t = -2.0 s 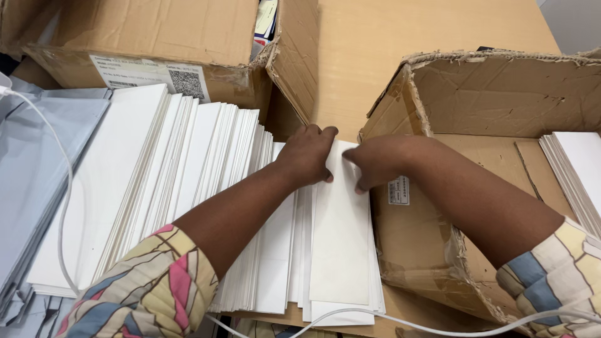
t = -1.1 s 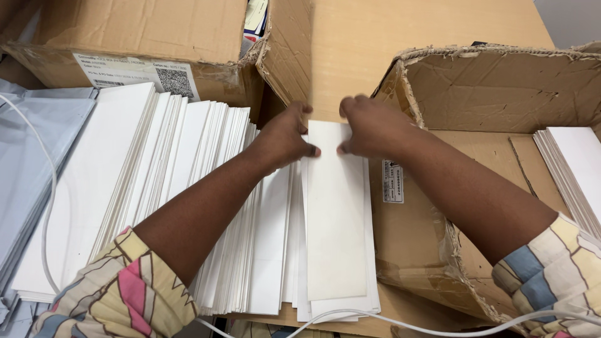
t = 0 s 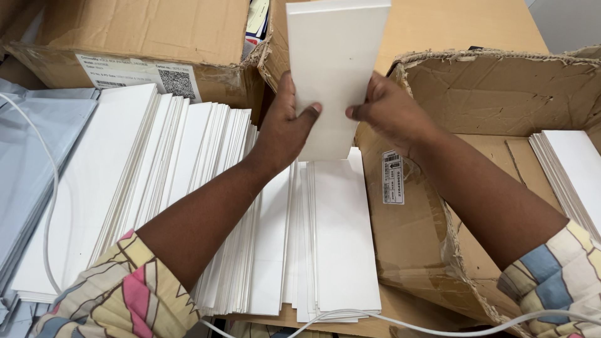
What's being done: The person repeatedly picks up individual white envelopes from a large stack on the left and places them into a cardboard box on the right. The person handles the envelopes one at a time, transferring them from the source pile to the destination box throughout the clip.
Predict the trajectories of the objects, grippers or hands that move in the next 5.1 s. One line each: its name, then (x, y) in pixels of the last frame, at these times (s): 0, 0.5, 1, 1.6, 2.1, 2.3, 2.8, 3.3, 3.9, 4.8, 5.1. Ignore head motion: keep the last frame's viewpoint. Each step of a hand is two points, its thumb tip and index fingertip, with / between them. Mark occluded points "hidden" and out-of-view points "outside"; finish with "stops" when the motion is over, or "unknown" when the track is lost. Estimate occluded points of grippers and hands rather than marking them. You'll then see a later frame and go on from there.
thin bundle of white envelopes: (332, 83) (307, 66) (452, 45) outside (589, 201) (592, 200) (593, 195) (594, 181) stops
thin bundle of white envelopes: (345, 227) (345, 227) (345, 227) (345, 227) (345, 227) (345, 227) (345, 227) (339, 226) (341, 236) (343, 267) (345, 268)
left hand: (321, 103)/(315, 70) (304, 84)/(307, 76) (381, 224)/(403, 141) (391, 265)/(454, 247) (403, 250)/(458, 244) (391, 251)/(453, 244) (316, 167)/(318, 130) (326, 203)/(325, 149) (314, 216)/(313, 180) (333, 245)/(322, 200) (342, 240)/(329, 197)
right hand: (346, 110)/(340, 87) (312, 137)/(349, 49) (418, 85)/outside (567, 207)/outside (569, 221)/(600, 213) (563, 210)/(599, 211) (464, 128)/(473, 91) (348, 177)/(348, 158) (340, 166)/(342, 145) (341, 177)/(345, 153) (342, 175)/(347, 155)

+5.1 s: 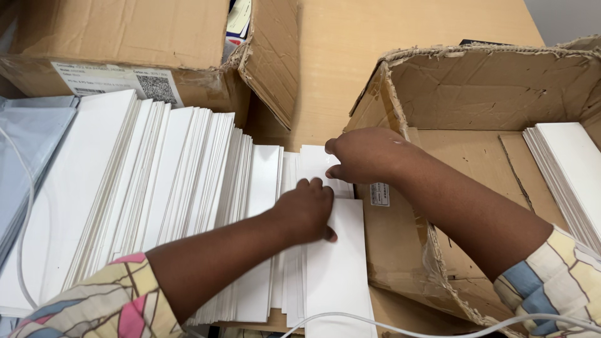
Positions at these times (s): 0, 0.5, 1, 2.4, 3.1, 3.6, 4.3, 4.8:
thin bundle of white envelopes: (338, 272) (338, 278) (338, 278) (318, 81) outside outside (583, 192) (586, 176)
left hand: (336, 242)/(322, 199) (339, 237)/(318, 218) (336, 235)/(315, 207) (308, 100)/(323, 92) (353, 207)/(377, 142) (366, 263)/(427, 221) (368, 264)/(425, 220) (348, 203)/(361, 145)
right hand: (332, 177)/(337, 155) (332, 179)/(334, 153) (333, 177)/(335, 153) (313, 146)/(353, 70) (429, 71)/outside (599, 205)/outside (572, 226)/outside (544, 192)/(573, 165)

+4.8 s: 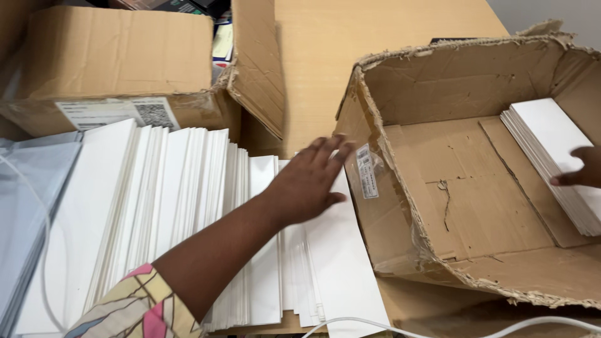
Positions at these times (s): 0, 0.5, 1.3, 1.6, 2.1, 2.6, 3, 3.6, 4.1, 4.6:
thin bundle of white envelopes: (565, 158) (547, 157) (547, 157) (547, 157) (547, 157) (547, 157) (547, 157) (547, 157) (547, 157) hidden
thin bundle of white envelopes: (340, 249) (340, 249) (333, 261) (332, 257) (315, 202) (296, 103) (296, 102) (252, 59) (580, 94) (578, 170)
left hand: (341, 205)/(348, 149) (320, 215)/(308, 157) (319, 251)/(315, 204) (321, 249)/(313, 205) (302, 143)/(298, 118) (282, 103)/(290, 87) (298, 115)/(313, 113) (307, 134)/(303, 101) (383, 285)/(430, 229) (382, 276)/(431, 229)
right hand: (529, 177)/(553, 149) (319, 149)/(323, 114) (314, 179)/(318, 157) (316, 178)/(319, 156) (315, 166)/(324, 106) (324, 106)/(313, 86) (305, 150)/(324, 85) (293, 124)/(348, 16) (555, 129)/(590, 97) (571, 195)/(600, 177)

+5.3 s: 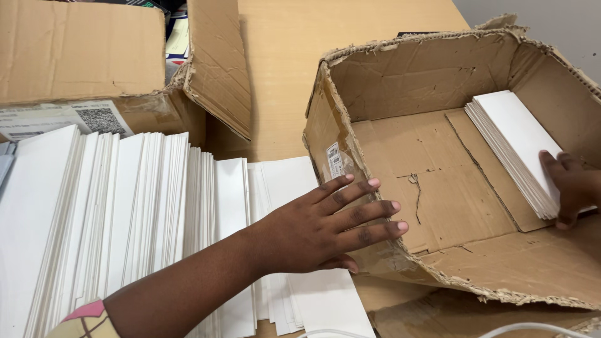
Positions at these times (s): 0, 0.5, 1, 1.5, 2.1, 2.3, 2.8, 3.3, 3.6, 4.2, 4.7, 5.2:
thin bundle of white envelopes: (526, 148) (527, 148) (472, 153) (472, 153) (472, 153) (472, 153) (472, 153) (472, 153) (472, 153) (472, 153) (472, 153) hidden
thin bundle of white envelopes: (315, 270) (315, 270) (315, 270) (295, 255) (297, 258) (292, 249) (221, 167) (250, 124) (201, 93) (200, 82) (552, 61) (534, 148)
left hand: (354, 279)/(401, 225) (352, 263)/(383, 210) (301, 239)/(286, 175) (302, 250)/(290, 186) (293, 247)/(283, 188) (289, 204)/(273, 162) (254, 109)/(190, 45) (265, 121)/(267, 101) (233, 100)/(233, 79) (255, 130)/(246, 75) (361, 290)/(401, 238) (354, 279)/(399, 225)
right hand: (554, 222)/(541, 150) (535, 198)/(532, 130) (321, 118)/(317, 69) (286, 134)/(290, 109) (288, 144)/(302, 127) (286, 150)/(291, 121) (284, 132)/(276, 95) (293, 123)/(291, 74) (281, 165)/(293, 55) (245, 160)/(297, 45) (496, 60)/(509, 28) (518, 166)/(560, 151)

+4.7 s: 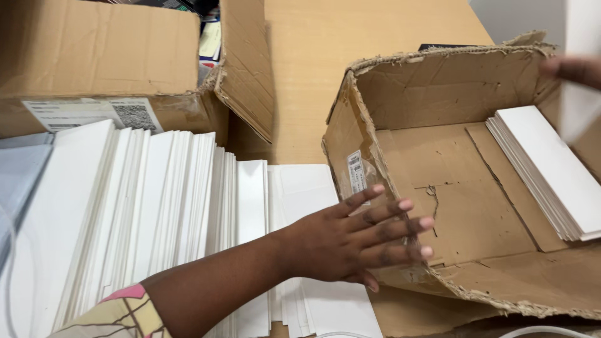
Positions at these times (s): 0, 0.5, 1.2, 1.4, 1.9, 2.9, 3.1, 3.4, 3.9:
thin bundle of white envelopes: (582, 75) (556, 164) (551, 165) (554, 161) stops
thin bundle of white envelopes: (329, 286) (329, 286) (329, 286) (329, 286) (329, 286) (319, 208) (309, 188) (323, 123) (309, 122)
left hand: (377, 292)/(423, 242) (371, 281)/(421, 229) (373, 278)/(420, 226) (360, 229)/(377, 165) (321, 237)/(313, 179) (308, 133)/(298, 111) (299, 110)/(292, 87) (308, 117)/(317, 105) (310, 128)/(318, 118)
right hand: (523, 72)/(537, 41) (538, 181)/(583, 169) (532, 180)/(567, 183) (525, 166)/(568, 157) (366, 110)/(379, 65) (323, 162)/(311, 111) (322, 134)/(322, 92) (339, 91)/(368, 48) (323, 119)/(342, 71)

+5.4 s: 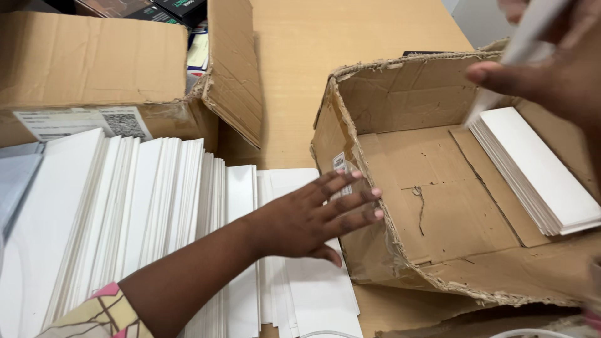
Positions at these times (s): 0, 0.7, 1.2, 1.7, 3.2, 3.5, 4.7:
thin bundle of white envelopes: (521, 42) (522, 164) (523, 160) (530, 168) (453, 155) stops
thin bundle of white envelopes: (315, 265) (315, 265) (315, 265) (315, 265) (315, 265) (305, 255) (306, 284)
left hand: (341, 268)/(375, 207) (337, 260)/(369, 196) (336, 259)/(367, 194) (333, 259)/(364, 196) (297, 230)/(283, 175) (301, 241)/(288, 182) (290, 277)/(294, 225)
right hand: (467, 89)/(516, 17) (514, 183)/(549, 150) (514, 172)/(543, 151) (480, 144)/(488, 108) (409, 122)/(405, 62) (294, 166)/(264, 120) (303, 207)/(294, 175)

